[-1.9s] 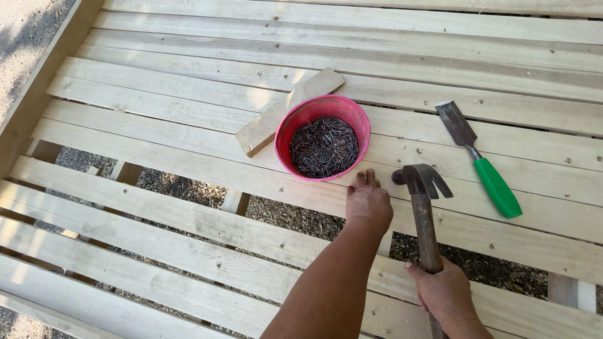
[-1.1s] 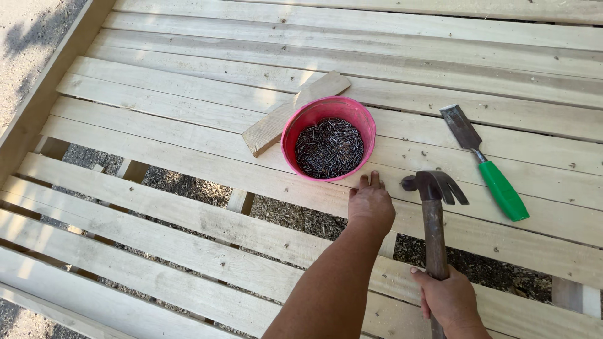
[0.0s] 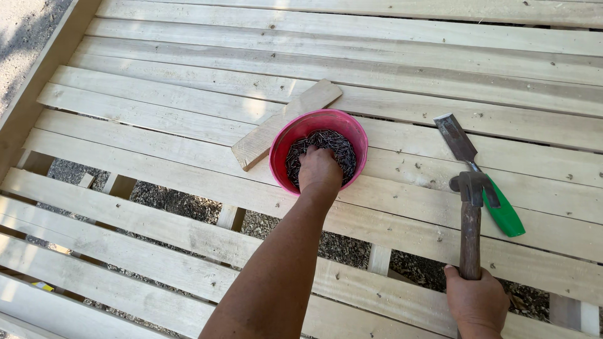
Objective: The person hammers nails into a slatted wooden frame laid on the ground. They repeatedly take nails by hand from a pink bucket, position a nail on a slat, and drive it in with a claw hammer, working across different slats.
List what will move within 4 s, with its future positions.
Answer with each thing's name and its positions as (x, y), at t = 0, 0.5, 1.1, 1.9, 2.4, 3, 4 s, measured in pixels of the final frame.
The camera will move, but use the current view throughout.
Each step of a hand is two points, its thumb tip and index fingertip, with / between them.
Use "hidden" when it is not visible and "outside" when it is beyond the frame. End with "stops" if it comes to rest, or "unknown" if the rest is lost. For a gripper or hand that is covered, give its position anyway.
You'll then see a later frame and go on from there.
claw hammer with wooden handle: (470, 224) (471, 233) (470, 241) (462, 232) (455, 235) (450, 245) (423, 220)
small steel nail: hidden hidden hidden (371, 138) (385, 174) (389, 180) (385, 184)
left hand: (330, 164)/(334, 160) (306, 140)/(304, 135) (310, 142)/(311, 141) (368, 139)/(367, 133) (385, 170)/(383, 166) (386, 182)/(388, 180) (390, 184)/(389, 183)
right hand: (449, 267)/(460, 282) (452, 279)/(464, 290) (453, 286)/(467, 291) (443, 277)/(457, 286) (436, 280)/(447, 289) (428, 292)/(443, 296) (411, 271)/(425, 277)

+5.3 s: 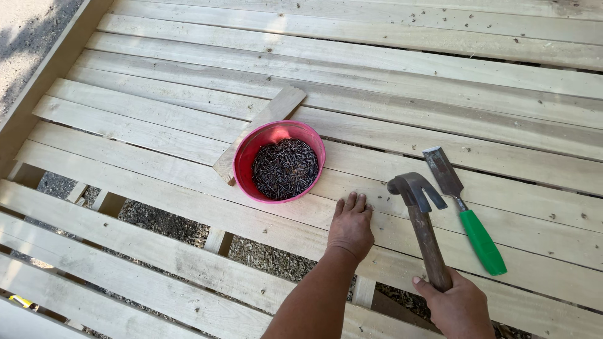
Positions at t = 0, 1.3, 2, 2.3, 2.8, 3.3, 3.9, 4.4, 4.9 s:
claw hammer with wooden handle: (423, 229) (467, 224) (468, 225) (466, 226) (460, 232) (451, 241) (431, 247) (414, 216) (424, 212)
small steel nail: hidden hidden hidden hidden (357, 146) (387, 169) (390, 174) (386, 172) (394, 170)
left hand: (364, 222)/(369, 203) (296, 179)/(299, 171) (290, 165)/(293, 150) (292, 169)/(295, 162) (352, 149)/(349, 146) (383, 169)/(380, 168) (385, 175)/(384, 174) (383, 175)/(385, 173) (366, 193)/(372, 178)
right hand: (417, 282)/(429, 288) (441, 265)/(447, 284) (442, 266)/(447, 285) (440, 267)/(446, 285) (434, 270)/(443, 286) (426, 280)/(436, 295) (412, 293)/(426, 301) (400, 262)/(412, 275) (398, 256)/(409, 270)

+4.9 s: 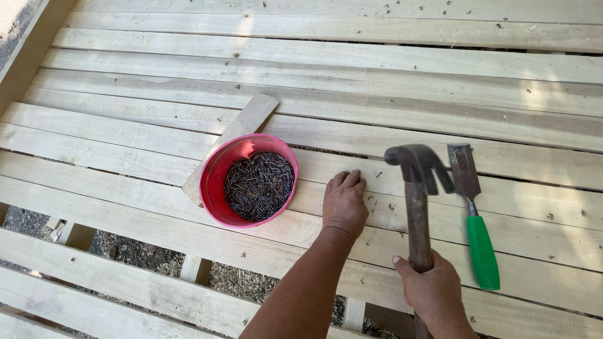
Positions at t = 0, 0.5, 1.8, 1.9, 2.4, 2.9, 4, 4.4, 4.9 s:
claw hammer with wooden handle: (417, 212) (418, 210) (429, 207) (428, 206) (426, 206) (426, 206) (422, 190) (419, 197) (412, 205)
small steel nail: hidden hidden hidden hidden hidden hidden (283, 149) (360, 136) (380, 153)
left hand: (357, 195)/(362, 179) (363, 195)/(367, 179) (294, 172)/(297, 168) (293, 172)/(297, 169) (290, 160)/(293, 154) (283, 158)/(286, 156) (283, 151)/(284, 145) (358, 138)/(359, 131) (380, 152)/(380, 150)
right hand: (393, 260)/(406, 275) (396, 254)/(406, 267) (415, 252)/(425, 263) (415, 253)/(424, 262) (414, 253)/(422, 264) (414, 254)/(423, 266) (407, 233)/(421, 245) (403, 237)/(412, 254) (398, 248)/(408, 261)

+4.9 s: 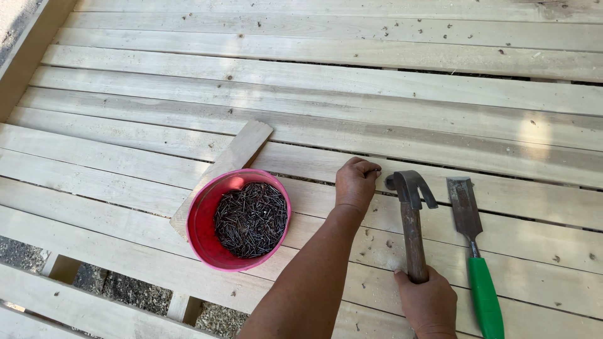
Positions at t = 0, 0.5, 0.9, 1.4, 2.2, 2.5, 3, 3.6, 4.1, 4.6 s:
claw hammer with wooden handle: (412, 226) (411, 228) (413, 219) (417, 209) (426, 201) (420, 199) (422, 198) (432, 234) (425, 247) (423, 272)
left hand: (378, 171)/(378, 169) (376, 170)/(377, 169) (377, 170)/(378, 169) (379, 171)/(379, 168) (362, 200)/(368, 170) (366, 197)/(372, 170) (370, 196)/(375, 171) (366, 195)/(367, 179) (278, 205)/(282, 195) (278, 209)/(275, 194)
right hand: (397, 270)/(407, 283) (395, 273)/(405, 289) (397, 267)/(408, 279) (402, 259)/(417, 272) (411, 250)/(428, 254) (413, 248)/(430, 248) (416, 248)/(433, 251) (411, 283)/(423, 299) (404, 291)/(413, 306) (403, 320)/(416, 329)

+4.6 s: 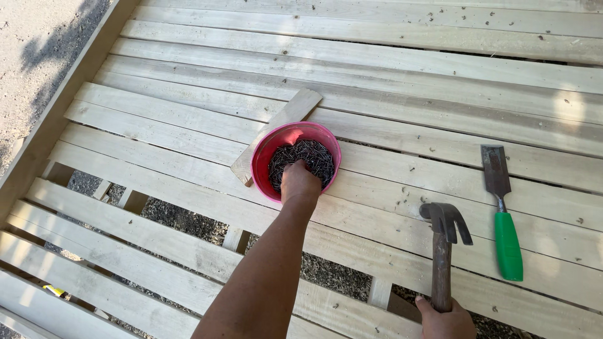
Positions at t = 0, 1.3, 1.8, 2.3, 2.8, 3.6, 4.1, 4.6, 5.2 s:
claw hammer with wooden handle: (441, 256) (442, 249) (450, 250) (460, 247) (416, 263) (304, 326) outside outside outside
small steel nail: hidden hidden hidden (306, 178) (280, 220) (214, 327) outside outside outside
left hand: (310, 181)/(308, 167) (312, 173)/(313, 158) (318, 176)/(321, 161) (324, 166)/(324, 163) (307, 202)/(307, 200) (252, 287)/(253, 283) (265, 305)/(267, 301) stops
right hand: (419, 299)/(430, 309) (424, 295)/(438, 301) (431, 291)/(442, 302) (437, 285)/(449, 299) (385, 304)/(393, 320) outside outside outside outside

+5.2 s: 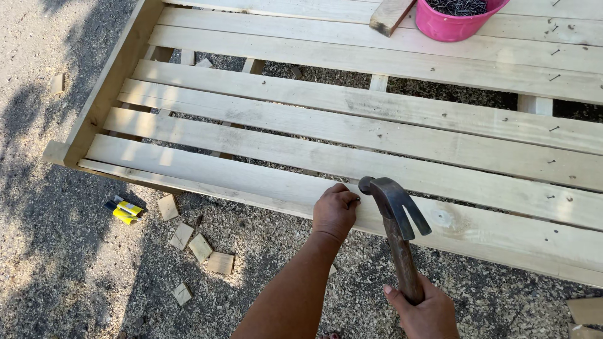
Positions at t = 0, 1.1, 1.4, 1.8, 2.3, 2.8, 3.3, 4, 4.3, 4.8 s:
claw hammer with wooden handle: (400, 247) (394, 239) (407, 236) (404, 237) (403, 238) (421, 170) (443, 142) (431, 156) (434, 151) (442, 144)
pink bucket of nails: (458, 13) (458, 13) (458, 13) (458, 13) (458, 13) (458, 13) (458, 13) (414, 30) (377, 60) (381, 59)
left hand: (357, 201)/(358, 200) (338, 196)/(340, 194) (339, 199)/(342, 197) (339, 199)/(343, 197) (338, 203)/(344, 202) (359, 145)/(362, 144) (390, 78)/(399, 68) (386, 98)/(385, 101) (386, 122)/(378, 109) (383, 100)/(388, 96)
right hand: (387, 286)/(399, 282) (391, 286)/(403, 287) (394, 281)/(406, 284) (395, 285)/(405, 285) (390, 281)/(401, 278) (406, 213)/(418, 226) (428, 183)/(439, 195) (421, 194)/(430, 201) (423, 189)/(431, 201) (431, 183)/(439, 194)

